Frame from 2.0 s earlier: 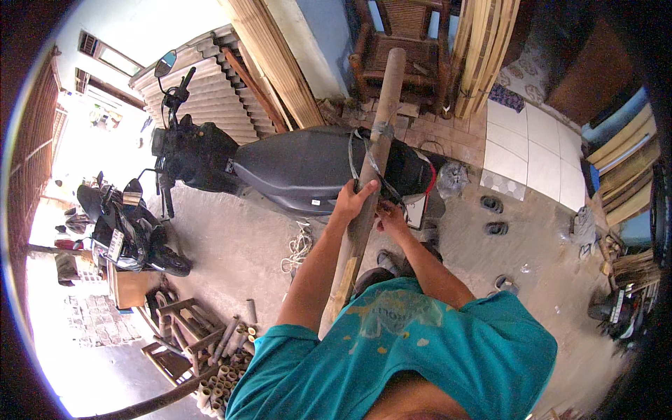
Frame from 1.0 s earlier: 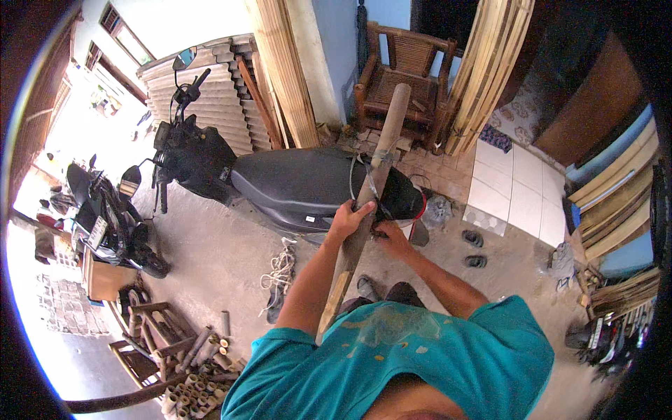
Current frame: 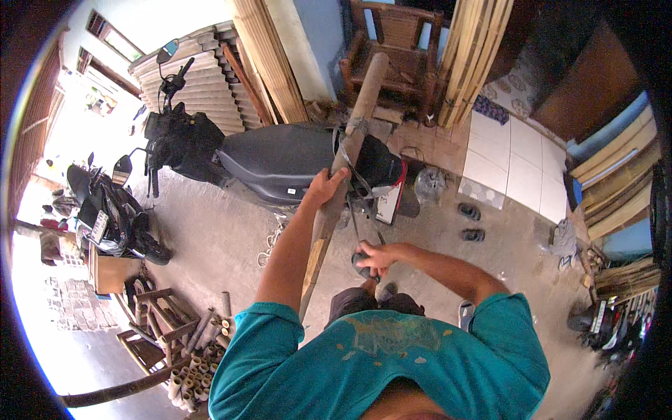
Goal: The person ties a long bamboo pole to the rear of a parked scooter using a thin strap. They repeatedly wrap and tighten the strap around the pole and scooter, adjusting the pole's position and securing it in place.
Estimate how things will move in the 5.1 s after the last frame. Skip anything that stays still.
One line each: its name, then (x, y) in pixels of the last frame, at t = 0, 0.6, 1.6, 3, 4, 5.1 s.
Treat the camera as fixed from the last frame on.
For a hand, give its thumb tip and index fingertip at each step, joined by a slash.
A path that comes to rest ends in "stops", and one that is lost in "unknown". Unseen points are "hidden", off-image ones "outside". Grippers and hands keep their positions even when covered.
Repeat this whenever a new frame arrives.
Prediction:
long bamboo pole: (331, 207) (330, 211) (330, 210) (329, 209) (334, 189) (338, 186)
thin dark rubber strap: (355, 210) (379, 243) (394, 258) (352, 206) (352, 188) (332, 169)
left hand: (344, 170)/(329, 173) (343, 169)/(331, 172) (344, 170)/(330, 173) (345, 170)/(328, 173) (309, 146)/(315, 158) (337, 179)/(334, 179)
right hand: (363, 257)/(363, 254) (440, 300)/(436, 307) (466, 378)/(471, 377) (347, 208)/(358, 204) (356, 182)/(369, 208) (334, 166)/(345, 167)

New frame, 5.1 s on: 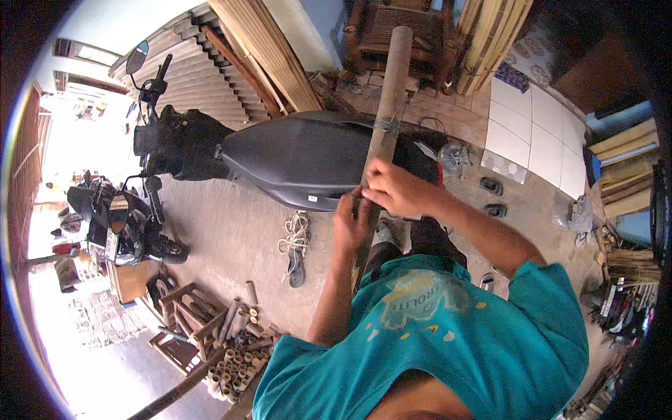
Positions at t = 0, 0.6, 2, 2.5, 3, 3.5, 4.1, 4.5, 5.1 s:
long bamboo pole: (369, 210) (373, 209) (374, 198) (366, 202) (362, 225) (360, 230) (363, 225) (357, 230) (362, 227)
thin dark rubber strap: (360, 191) (356, 185) hidden (338, 156) (324, 158) stops
left hand: (366, 198)/(361, 195) (385, 211)/(366, 194) (388, 205)/(364, 185) (381, 206)/(352, 195) stops
right hand: (365, 196)/(377, 193) (352, 177)/(353, 163) unknown

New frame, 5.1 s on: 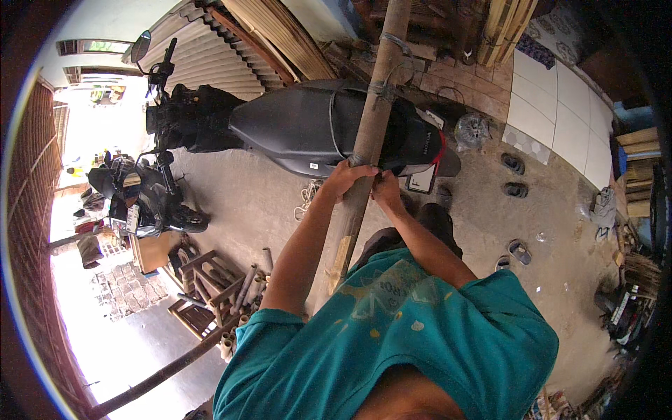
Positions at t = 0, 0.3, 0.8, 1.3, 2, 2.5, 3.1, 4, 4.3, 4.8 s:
thin dark rubber strap: (333, 124) (336, 124) (354, 129) (389, 184) (430, 219) (378, 174) (428, 211) (344, 157) (344, 151) (346, 146)
left hand: (375, 171)/(367, 169) (374, 171)/(365, 169) (376, 171)/(361, 167) (375, 169)/(361, 163) (369, 163)/(358, 157) (369, 163)/(359, 158) (373, 168)/(361, 161) (330, 140)/(342, 148) (311, 107)/(322, 122) (320, 102)/(330, 120)
right hand: (373, 174)/(374, 180) (374, 175)/(376, 180) (384, 186)/(387, 184) (402, 226)/(407, 213) (494, 269)/(483, 277) (380, 188)/(387, 180) (501, 305)/(507, 304) (396, 182)/(386, 175) (399, 180)/(404, 199) (392, 194)/(402, 210)

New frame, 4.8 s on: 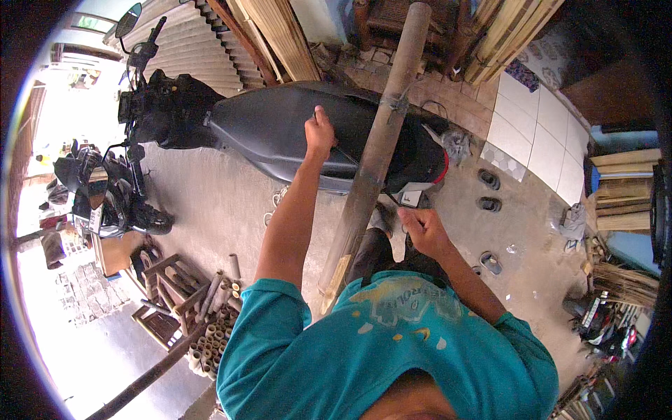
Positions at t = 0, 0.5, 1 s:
long bamboo pole: (364, 194) (362, 196) (362, 213)
thin dark rubber strap: (350, 159) (361, 176) (370, 179)
left hand: (321, 107)/(329, 127) (300, 135)/(288, 145) (378, 217)/(363, 211)
right hand: (401, 214)/(406, 229) (377, 187)/(396, 190) (340, 169)/(350, 161)

